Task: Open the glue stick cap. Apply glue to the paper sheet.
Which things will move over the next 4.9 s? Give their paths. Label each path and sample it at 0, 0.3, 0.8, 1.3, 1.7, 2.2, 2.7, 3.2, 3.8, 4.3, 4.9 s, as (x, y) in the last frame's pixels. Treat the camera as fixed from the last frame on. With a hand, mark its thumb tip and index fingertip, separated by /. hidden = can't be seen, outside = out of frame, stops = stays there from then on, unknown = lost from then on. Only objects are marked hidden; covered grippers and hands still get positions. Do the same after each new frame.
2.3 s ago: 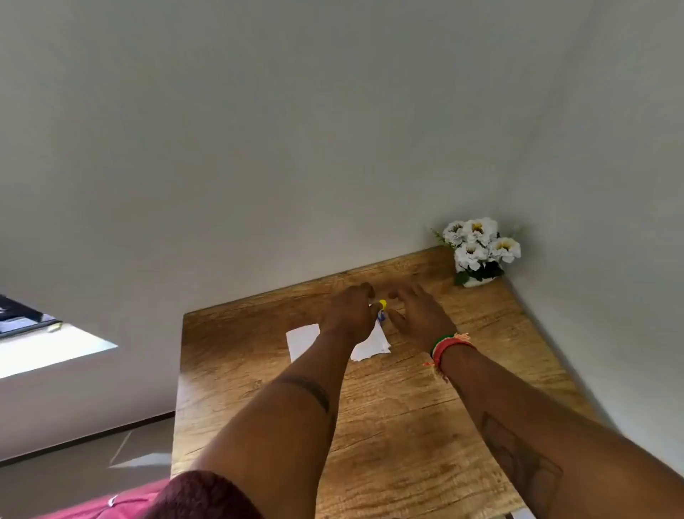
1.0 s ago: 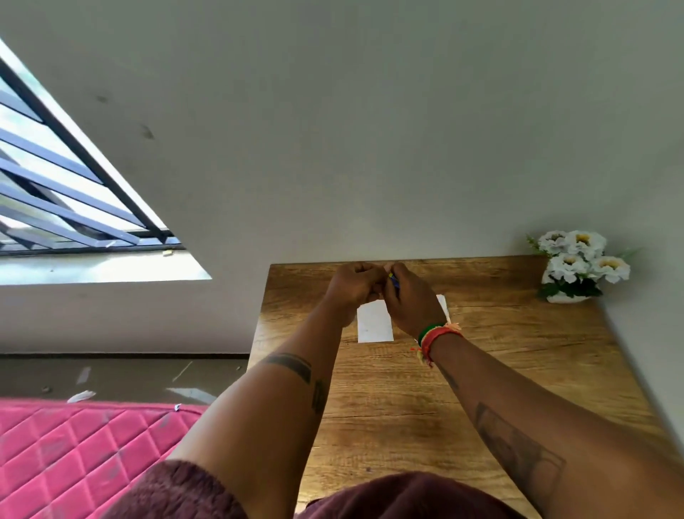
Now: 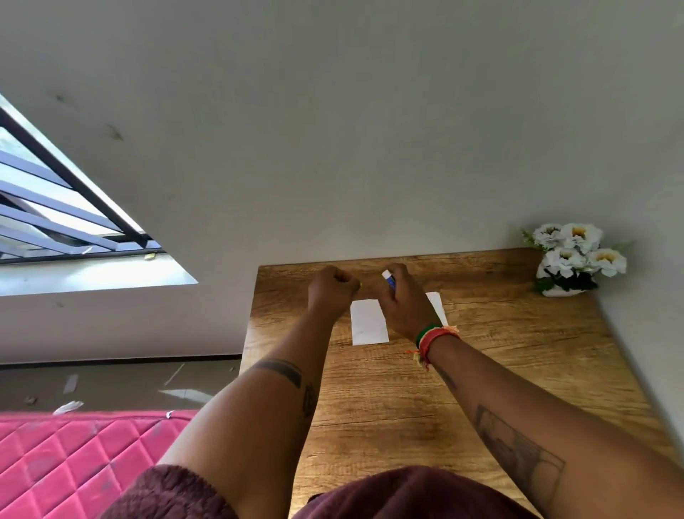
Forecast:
blue glue stick: (390, 280) (360, 289) (359, 271) (386, 253) (396, 241) (398, 239) (399, 237) (396, 236) (398, 236) stops
left hand: (356, 283)/(352, 285) (320, 312)/(316, 307) (329, 284)/(327, 284) (392, 251)/(384, 251) (403, 241)/(393, 239) (405, 241)/(394, 238) (405, 238)/(394, 235) (402, 235)/(391, 234) (404, 235)/(394, 233) stops
right hand: (380, 286)/(382, 272) (357, 296)/(357, 283) (357, 279)/(356, 266) (385, 272)/(399, 259) (400, 263)/(400, 261) (399, 259)/(399, 255) (402, 257)/(399, 252) stops

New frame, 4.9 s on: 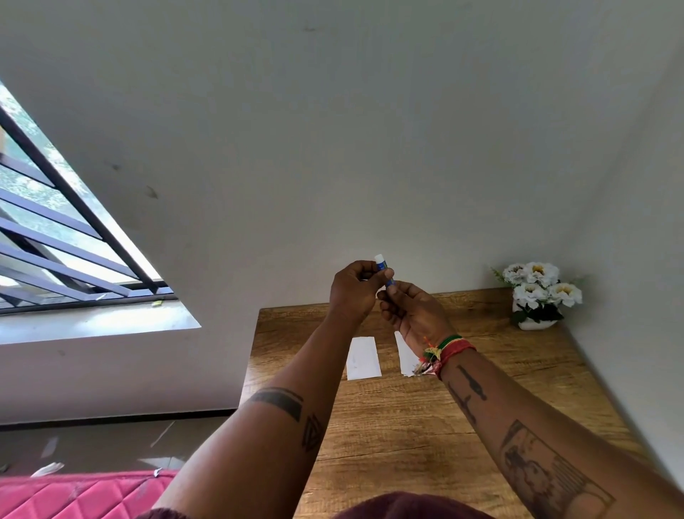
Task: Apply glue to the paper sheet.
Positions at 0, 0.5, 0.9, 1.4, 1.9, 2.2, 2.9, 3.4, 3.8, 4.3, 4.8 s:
blue glue stick: (385, 271) (383, 269) (384, 268) (381, 267) (377, 271) (374, 273) (371, 274) (369, 275) (370, 279) (373, 305) (385, 325)
left hand: (390, 271)/(382, 271) (388, 266)/(381, 268) (387, 265)/(382, 266) (386, 265)/(381, 267) (381, 269)/(374, 268) (378, 272)/(371, 272) (376, 271)/(370, 274) (375, 269)/(369, 273) (374, 275)/(368, 277) (374, 303)/(373, 309) (358, 359)/(358, 342)
right hand: (391, 289)/(384, 285) (397, 276)/(378, 283) (398, 277)/(378, 287) (389, 286)/(383, 283) (386, 287)/(379, 285) (375, 290)/(380, 287) (373, 288)/(371, 295) (382, 283)/(372, 291) (369, 292)/(377, 295) (371, 314)/(373, 302) (384, 329)/(382, 322)

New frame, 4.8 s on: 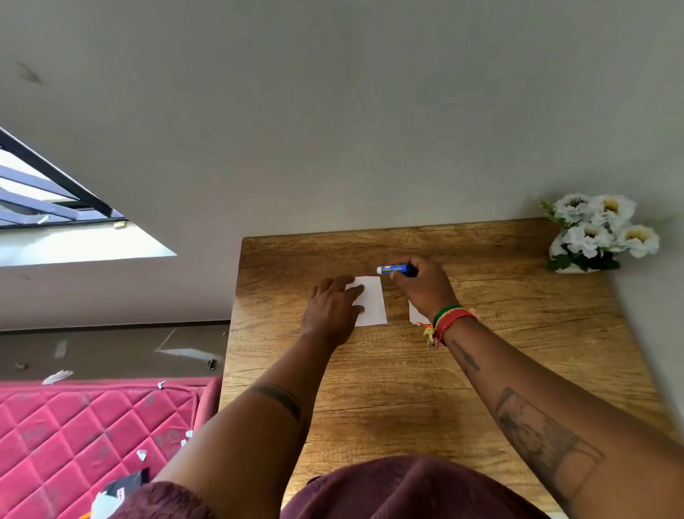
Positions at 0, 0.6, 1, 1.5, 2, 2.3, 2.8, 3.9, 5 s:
blue glue stick: (395, 269) (377, 279) (382, 298) (398, 288) (377, 267) (376, 262) (376, 263) (378, 262) (389, 284)
left hand: (361, 306)/(361, 284) (365, 305)/(363, 282) (365, 307)/(363, 283) (362, 306)/(362, 287) (385, 264)/(385, 267) (385, 256)/(386, 262) (380, 255)/(378, 258) (381, 255)/(378, 259) (361, 313)/(369, 293)
right hand: (394, 273)/(392, 264) (377, 282)/(375, 275) (382, 303)/(380, 298) (395, 296)/(391, 291) (383, 276)/(378, 271) (388, 268)/(378, 267) (393, 264)/(379, 270) (396, 257)/(376, 274) (389, 289)/(382, 279)

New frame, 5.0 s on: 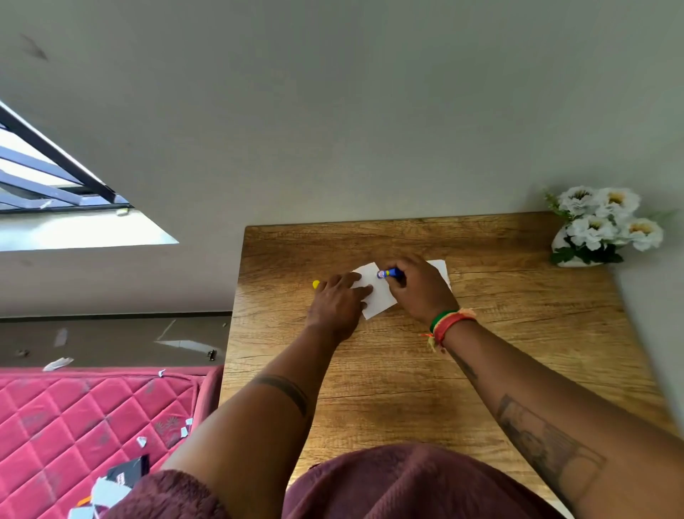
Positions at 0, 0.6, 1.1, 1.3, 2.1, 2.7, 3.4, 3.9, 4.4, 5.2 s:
blue glue stick: (391, 274) (385, 269) (398, 290) (394, 297) (404, 283) (399, 275) (349, 283) (380, 273) (397, 291) (374, 282)
white paper sheet: (374, 291) (375, 290) (375, 292) (373, 294) (373, 302) (366, 295) (368, 314) stops
left hand: (363, 302)/(371, 283) (359, 303)/(371, 283) (362, 310)/(370, 282) (360, 312)/(371, 282) (377, 304)/(373, 292) (387, 312)/(375, 299) (367, 326)/(373, 308) (366, 324)/(368, 314) (366, 323)/(371, 306) (359, 328)/(374, 311)
right hand: (391, 279)/(385, 268) (389, 272)/(383, 271) (395, 292)/(394, 289) (391, 300)/(390, 295) (407, 288)/(397, 281) (400, 277)/(395, 271) (349, 284)/(343, 278) (379, 274)/(378, 275) (393, 296)/(392, 291) (373, 284)/(369, 279)

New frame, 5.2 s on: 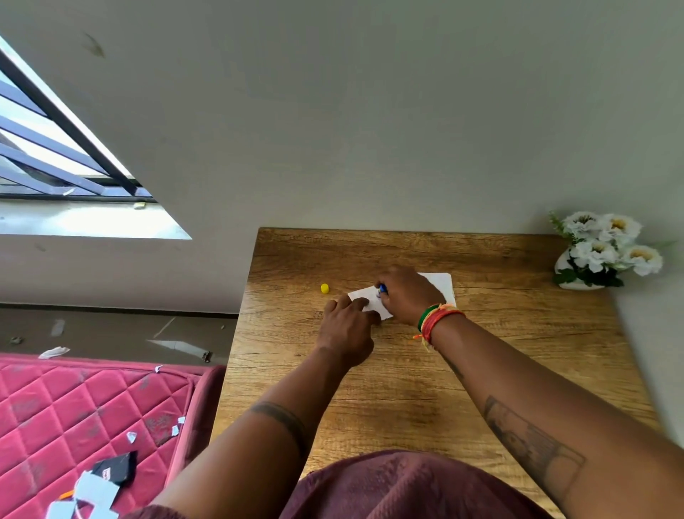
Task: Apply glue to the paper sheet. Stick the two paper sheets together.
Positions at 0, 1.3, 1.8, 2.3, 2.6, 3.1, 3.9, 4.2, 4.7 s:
blue glue stick: (382, 289) (404, 278) (401, 266) (385, 266) (373, 271) (313, 298) (314, 308) stops
left hand: (365, 332)/(380, 317) (370, 312)/(376, 295) (384, 283)/(390, 279) (381, 270)/(383, 265) (371, 272)/(373, 266) (319, 301)/(312, 295) (311, 332)/(305, 328) (379, 327)/(375, 324) (422, 305)/(415, 307)
right hand: (381, 290)/(377, 285) (418, 288)/(406, 278) (411, 280)/(406, 272) (391, 286)/(383, 279) (394, 286)/(384, 280) (378, 301)/(371, 300) (406, 307)/(397, 305) (438, 304)/(428, 302) (452, 296)/(451, 299)

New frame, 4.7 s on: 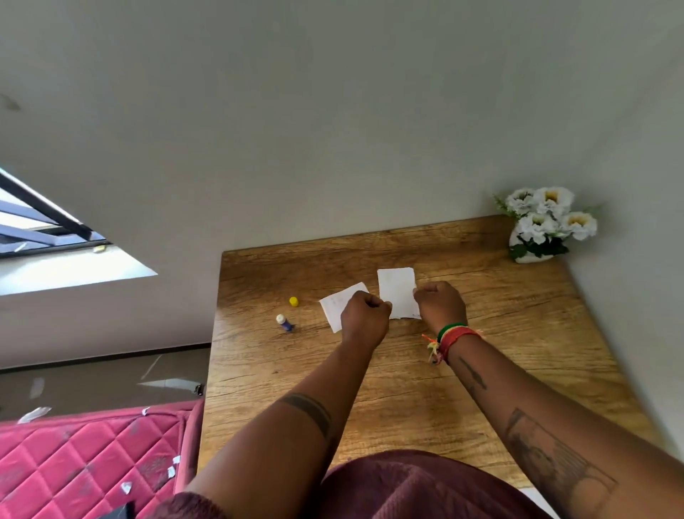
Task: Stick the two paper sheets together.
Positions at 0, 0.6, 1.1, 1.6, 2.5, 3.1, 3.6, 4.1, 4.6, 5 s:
white paper sheet with torn edge: (398, 292) (377, 279) (348, 299) stops
left hand: (387, 302)/(381, 304) (353, 287)/(351, 292) (327, 303)/(319, 302) (324, 309)/(312, 299) (360, 335)/(345, 297) (354, 337)/(333, 304) (354, 329)/(337, 291) (357, 334)/(337, 293) (354, 346)/(342, 308) (354, 348)/(339, 310)
right hand: (415, 288)/(416, 291) (386, 292)/(385, 295) (373, 301)/(374, 298) (370, 302)/(365, 281) (353, 331)/(346, 287) (349, 341)/(347, 291) (355, 324)/(345, 286) (359, 334)/(360, 299) (358, 336)/(355, 301) (362, 337)/(367, 301)

